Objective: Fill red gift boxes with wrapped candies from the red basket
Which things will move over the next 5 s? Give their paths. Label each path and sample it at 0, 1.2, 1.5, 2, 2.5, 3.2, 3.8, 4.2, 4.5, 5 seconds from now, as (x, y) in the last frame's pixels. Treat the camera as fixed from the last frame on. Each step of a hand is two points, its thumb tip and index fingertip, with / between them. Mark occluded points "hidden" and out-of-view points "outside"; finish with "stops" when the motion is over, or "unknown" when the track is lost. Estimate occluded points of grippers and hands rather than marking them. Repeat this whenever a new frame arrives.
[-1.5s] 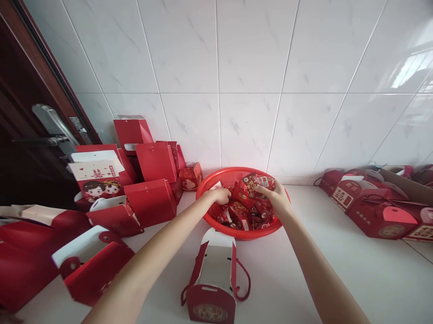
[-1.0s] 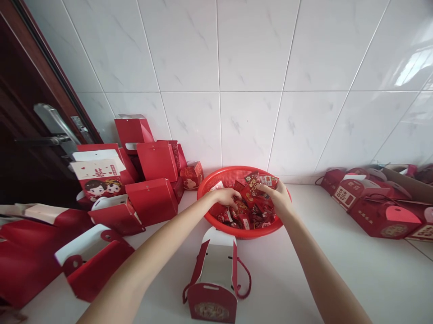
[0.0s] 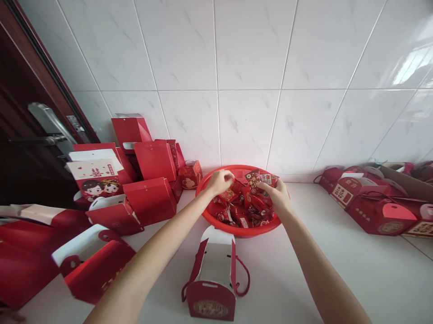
left hand: (231, 185)/(236, 180) (232, 228)/(235, 223) (232, 220)/(238, 218) (237, 195)/(238, 193) (223, 189)/(233, 185) (234, 214)/(234, 207) (251, 185)/(244, 187) (250, 182)/(245, 184) (238, 172)/(235, 182) (236, 170)/(235, 183)
right hand: (255, 182)/(262, 180) (255, 181)/(261, 180) (255, 181)/(262, 180) (256, 181)/(262, 180) (255, 182)/(261, 180) (254, 182)/(260, 180) (258, 178)/(261, 178) (250, 181)/(252, 177) (242, 185)/(245, 178) (248, 188)/(248, 177)

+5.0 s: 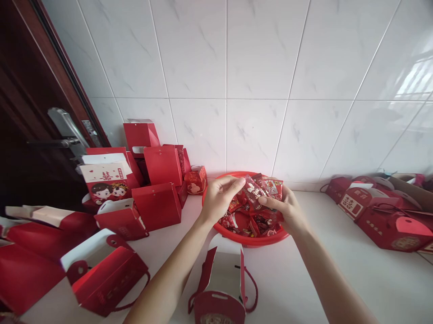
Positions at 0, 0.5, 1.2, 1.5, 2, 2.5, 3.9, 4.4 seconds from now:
red gift box with cord handles: (222, 289) (222, 289) (222, 289) (222, 289) (222, 289) (222, 289) (222, 289) (225, 301)
bunch of red snack packets: (268, 190) (273, 189) (275, 189) (279, 188) (275, 188) (271, 192) (261, 213) (254, 322)
dark red packet with gold lettering: hidden (262, 181) (258, 183) (263, 185) (259, 187) (255, 193) (226, 222) (211, 255)
red candy with white label: (250, 189) (253, 190) (250, 192) (245, 190) (247, 191) (249, 202) (221, 206) (217, 234)
left hand: (247, 178)/(245, 191) (243, 176)/(249, 188) (248, 183)/(246, 194) (239, 179)/(240, 188) (247, 191)/(244, 172) (253, 200)/(253, 193) (229, 211)/(232, 220) (222, 248)/(221, 250)
right hand: (259, 197)/(258, 185) (263, 198)/(264, 180) (262, 195)/(264, 180) (268, 187)/(268, 182) (264, 189)/(263, 182) (258, 197)/(257, 182) (260, 216)/(255, 210) (255, 315)/(267, 320)

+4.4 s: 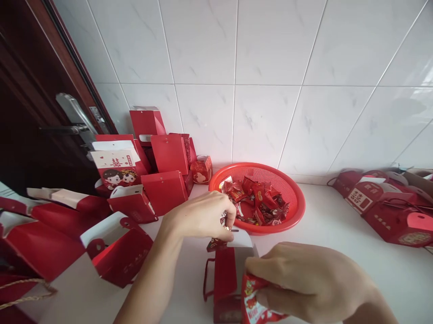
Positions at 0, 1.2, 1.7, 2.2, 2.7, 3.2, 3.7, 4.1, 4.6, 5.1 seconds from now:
red gift box with cord handles: (231, 281) (252, 277) (257, 290) (261, 301) (263, 305) (261, 306) (266, 305) (268, 304) (266, 290) (268, 286)
bunch of red snack packets: (260, 300) (302, 262) (266, 243) (266, 260) (265, 275) hidden hidden hidden hidden (272, 272)
dark red packet with gold lettering: (218, 239) (207, 291) hidden hidden hidden hidden hidden hidden hidden (259, 225)
red candy with white label: (224, 221) hidden hidden hidden hidden hidden hidden hidden hidden (235, 205)
left hand: (229, 234)/(228, 235) (229, 277)/(241, 284) (226, 279)/(232, 292) (224, 290)/(228, 308) (224, 293)/(226, 312) (223, 293)/(226, 312) (221, 294)/(220, 313) (223, 296)/(222, 313) (226, 290)/(225, 304) (259, 210)/(270, 201)
right hand: (261, 294)/(273, 299) (291, 242)/(300, 251) (266, 230)/(276, 234) (272, 251)/(277, 260) (272, 260)/(275, 267) (266, 291)/(271, 310) (267, 278)/(263, 290) (270, 270)/(261, 281) (277, 263)/(275, 279) (266, 226)/(253, 212)

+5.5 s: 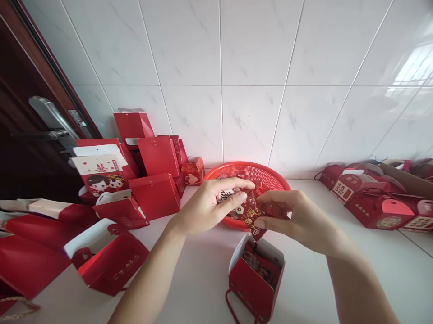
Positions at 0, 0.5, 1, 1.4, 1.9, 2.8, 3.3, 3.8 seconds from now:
dark red packet with gold lettering: (254, 216) (256, 205) (252, 203) (241, 210) hidden hidden hidden hidden
red candy with white label: (225, 196) (230, 193) (232, 193) (238, 191) (250, 191) (256, 187) (257, 193) (267, 243)
left hand: (248, 194)/(256, 187) (238, 193)/(243, 162) (245, 195)/(247, 175) (253, 194)/(258, 180) (249, 179)/(240, 197) (248, 182)/(248, 190) (250, 186)/(249, 197) (242, 277)/(243, 274)
right hand: (255, 221)/(255, 220) (260, 213)/(262, 211) (256, 207)/(259, 206) (249, 207)/(247, 202) (255, 195)/(259, 201) (260, 190)/(256, 197) (260, 188)/(261, 201) (269, 236)/(263, 238)

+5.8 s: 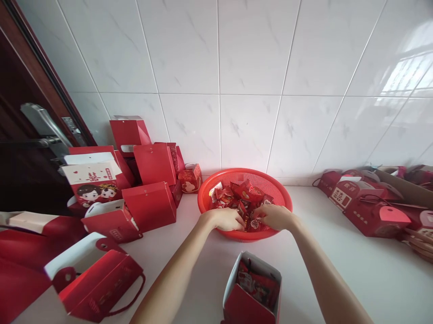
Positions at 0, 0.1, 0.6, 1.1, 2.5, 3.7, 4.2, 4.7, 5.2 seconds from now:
dark red candy with round emblem: (254, 223) (256, 222) (250, 214) (247, 207) hidden hidden hidden hidden hidden
red candy with yellow label: hidden hidden hidden hidden hidden hidden (252, 207) (248, 201) (249, 197)
left hand: (243, 230)/(247, 235) (242, 230)/(248, 235) (248, 229)/(249, 215) (239, 203)/(243, 208) (235, 229)/(243, 237) (239, 232)/(249, 233) (245, 220)/(257, 217) (244, 197)/(245, 199) (249, 203)/(246, 206)
right hand: (264, 218)/(252, 221) (265, 220)/(253, 226) (257, 211)/(253, 211) (252, 205)/(257, 203) (262, 230)/(258, 232) (261, 230)/(241, 216) (256, 207)/(247, 199) (251, 204)/(245, 189) (252, 191)/(251, 188)

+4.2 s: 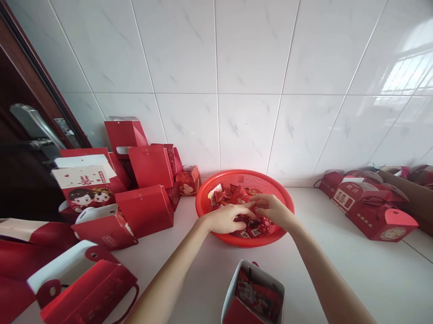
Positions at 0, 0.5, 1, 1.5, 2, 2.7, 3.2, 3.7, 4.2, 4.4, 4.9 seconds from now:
red candy with yellow label: (252, 210) (247, 204) (248, 200) (248, 198) (242, 201) (244, 201) (244, 201) (241, 207) hidden hidden hidden
small red wrapped candy: hidden hidden hidden hidden (252, 222) (254, 211) (254, 209) (253, 218) hidden hidden hidden
left hand: (244, 224)/(257, 220) (244, 199)/(244, 202) (249, 206)/(246, 209) (249, 205)/(244, 212) (240, 205)/(233, 213) (239, 205)/(235, 214) (240, 204)/(238, 213) (245, 215)/(246, 211) (239, 225)/(244, 225) (239, 225)/(243, 226) (236, 222)/(242, 216)
right hand: (256, 210)/(247, 202) (251, 208)/(244, 191) (252, 194)/(251, 190) (252, 194)/(248, 189) (255, 221)/(252, 225) (255, 209)/(252, 207) (256, 205)/(253, 202) (257, 216)/(250, 218) (263, 237)/(256, 237) (262, 237)/(258, 239) (260, 236)/(255, 233)

